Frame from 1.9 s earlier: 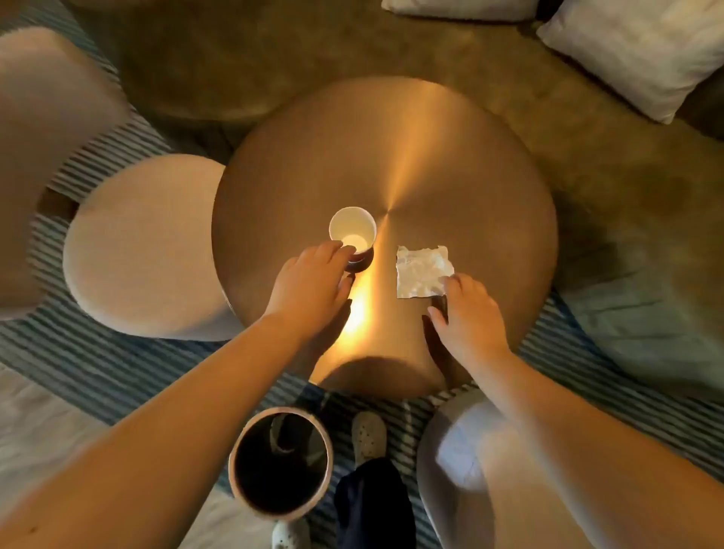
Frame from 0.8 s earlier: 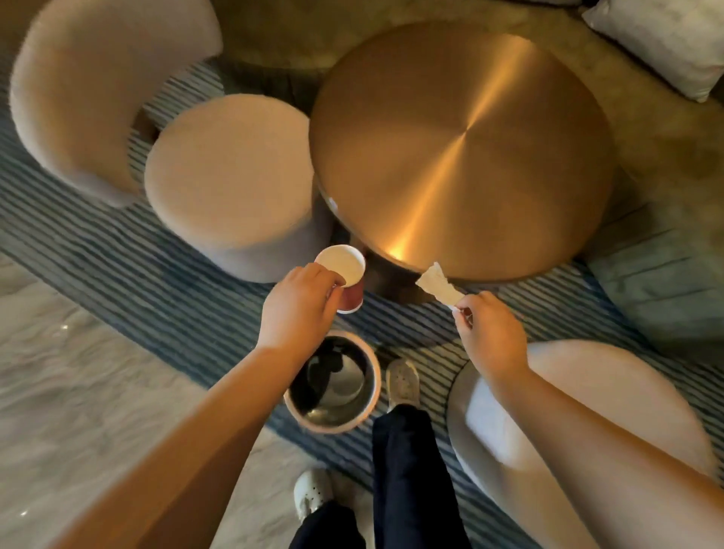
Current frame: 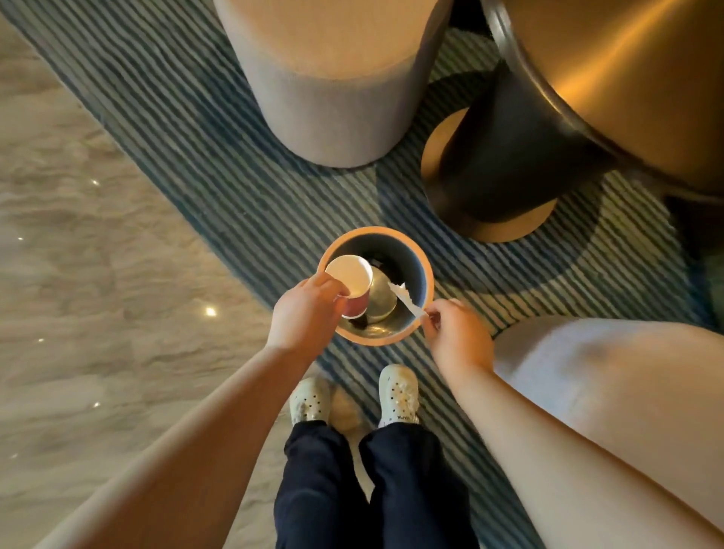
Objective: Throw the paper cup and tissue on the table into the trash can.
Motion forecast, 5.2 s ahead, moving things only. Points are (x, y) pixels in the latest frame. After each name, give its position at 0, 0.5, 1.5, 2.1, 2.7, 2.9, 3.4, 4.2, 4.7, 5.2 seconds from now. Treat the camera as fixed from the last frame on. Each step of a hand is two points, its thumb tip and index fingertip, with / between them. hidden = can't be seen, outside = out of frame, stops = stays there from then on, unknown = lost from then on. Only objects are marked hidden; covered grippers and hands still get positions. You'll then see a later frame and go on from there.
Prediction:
white tissue: (407, 300) (393, 283) hidden hidden hidden hidden hidden hidden hidden hidden
right hand: (424, 313)/(424, 314) (408, 295)/(412, 285) unknown

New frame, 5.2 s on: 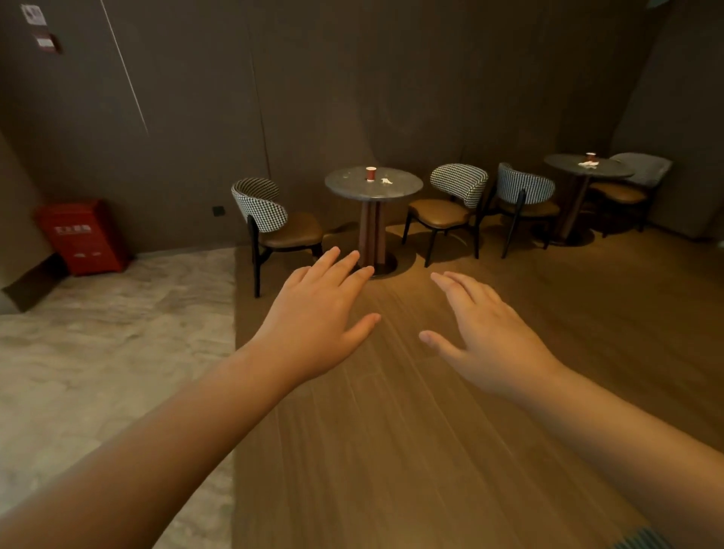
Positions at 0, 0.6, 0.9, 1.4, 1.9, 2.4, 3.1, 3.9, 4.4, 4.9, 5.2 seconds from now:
red paper cup: (370, 174) (370, 174) (370, 174) (370, 174) (370, 174) (370, 174) (370, 174) (371, 173) (372, 175) (382, 159) (395, 139)
white tissue: (387, 181) (387, 181) (387, 181) (387, 181) (387, 181) (387, 181) (387, 181) (385, 180) (385, 181) (392, 156) (401, 136)
left hand: (383, 308)/(376, 252) (365, 202)/(359, 174) (360, 180)/(353, 158) (356, 159)/(354, 146) (355, 157)/(354, 149) (361, 145)/(360, 138) (361, 156)/(363, 152) (367, 167)/(368, 169) (367, 170)/(368, 171) (376, 154)/(378, 153) (388, 135)/(389, 132)
right hand: (416, 326)/(432, 261) (385, 203)/(394, 175) (375, 184)/(383, 164) (374, 158)/(381, 144) (373, 158)/(379, 150) (380, 150)/(384, 145) (376, 165)/(381, 163) (382, 180)/(384, 181) (383, 180)/(383, 182) (391, 155)/(392, 155) (400, 134)/(400, 134)

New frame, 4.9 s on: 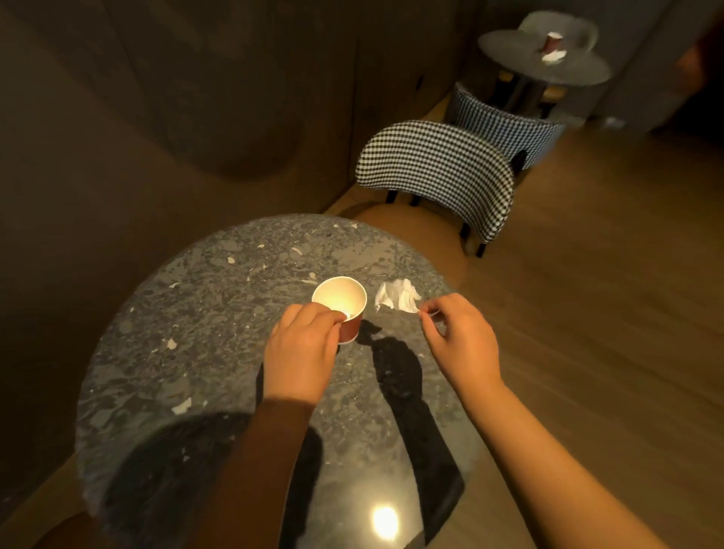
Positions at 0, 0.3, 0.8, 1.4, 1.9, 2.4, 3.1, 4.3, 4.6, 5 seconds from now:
red paper cup: (342, 306) (495, 291) outside hidden hidden hidden hidden hidden hidden hidden
white tissue: (397, 295) (574, 304) outside hidden hidden hidden hidden hidden hidden hidden
left hand: (334, 328)/(338, 318) (503, 336)/(516, 318) unknown
right hand: (420, 313)/(421, 315) (645, 341)/(640, 340) unknown

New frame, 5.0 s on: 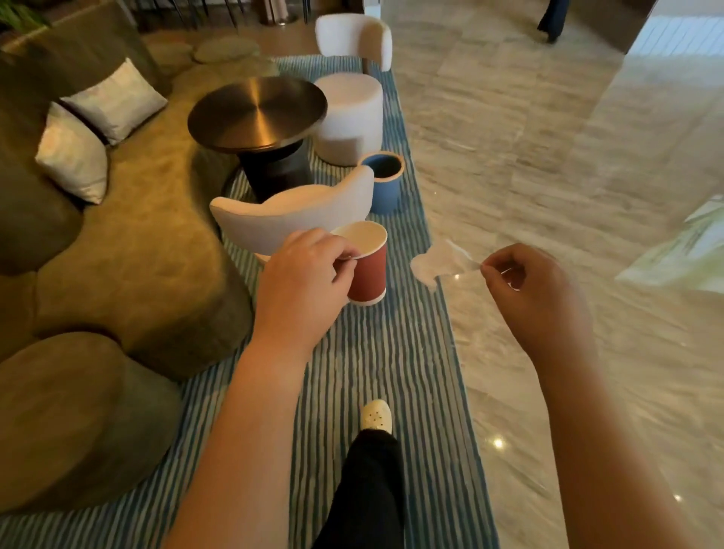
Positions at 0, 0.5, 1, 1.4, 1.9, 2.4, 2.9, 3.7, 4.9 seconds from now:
red paper cup: (363, 261) (392, 89) (398, 54) (403, 35) (374, 49) (369, 94) (375, 129) (375, 125) hidden
white tissue: (442, 263) (462, 84) (449, 52) (440, 29) (405, 49) (388, 91) (391, 125) (391, 120) hidden
left hand: (351, 260)/(351, 252) (380, 92)/(383, 86) (391, 59)/(392, 52) (399, 40)/(399, 36) (371, 55)/(371, 51) (369, 99)/(369, 96) (375, 133)/(375, 130) (374, 124)/(371, 127) outside
right hand: (483, 267)/(482, 266) (475, 97)/(473, 96) (462, 58)/(460, 56) (453, 31)/(452, 31) (412, 48)/(411, 50) (397, 88)/(395, 90) (397, 121)/(397, 126) (386, 119)/(386, 121) outside

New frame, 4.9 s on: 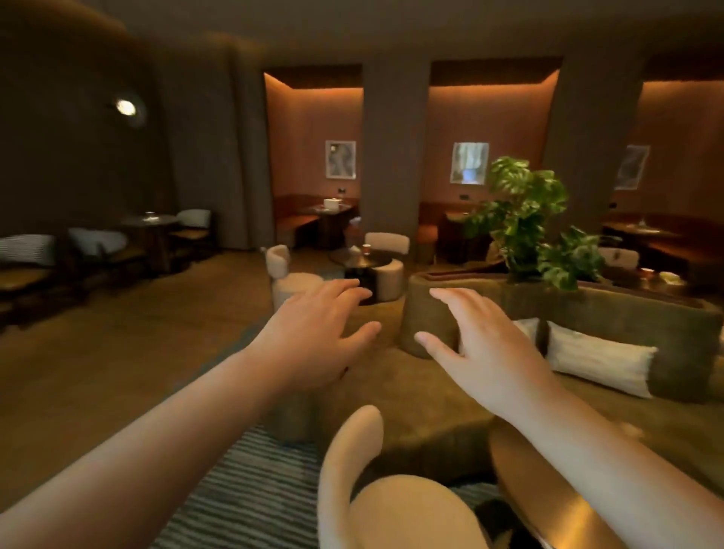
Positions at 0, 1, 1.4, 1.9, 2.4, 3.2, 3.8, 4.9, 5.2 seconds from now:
left hand: (387, 320)/(380, 278) outside (3, 246)/outside outside (27, 221)/(27, 215) (61, 205)/(60, 201) (72, 204)/(72, 197) (104, 195)/(102, 190) (110, 193)/(110, 189)
right hand: (410, 329)/(420, 275) outside/(0, 249) (32, 247)/(46, 227) (29, 230)/(40, 214) (54, 225)/(63, 214) (81, 209)/(86, 199) (88, 206)/(93, 198) (117, 197)/(120, 192) (120, 196)/(124, 192)

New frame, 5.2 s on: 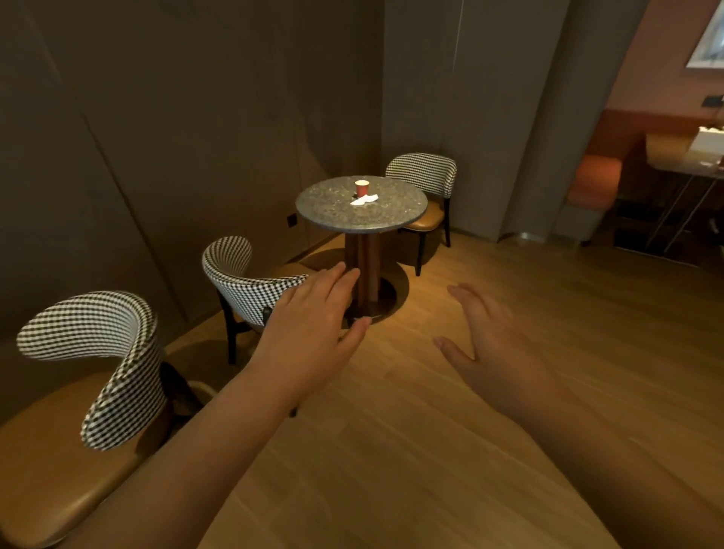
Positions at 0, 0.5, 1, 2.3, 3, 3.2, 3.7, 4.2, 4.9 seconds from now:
red paper cup: (362, 188) (362, 188) (362, 188) (362, 188) (362, 184) (362, 185) (361, 180) (407, 150) (531, 185)
white tissue: (364, 200) (364, 200) (364, 200) (364, 200) (366, 199) (368, 200) (374, 184) (413, 150) (531, 190)
left hand: (370, 311)/(359, 259) (411, 216)/(401, 190) (381, 179)/(373, 161) (358, 175)/(357, 170) (357, 185)/(359, 186) (359, 184)/(361, 187) (359, 177)/(360, 179) (400, 151)/(403, 147) (517, 183)/(523, 176)
right hand: (433, 332)/(448, 275) (446, 222)/(453, 194) (413, 189)/(417, 170) (379, 183)/(378, 176) (375, 196)/(375, 197) (377, 198)/(376, 199) (385, 182)/(384, 184) (425, 153)/(424, 151) (543, 196)/(545, 194)

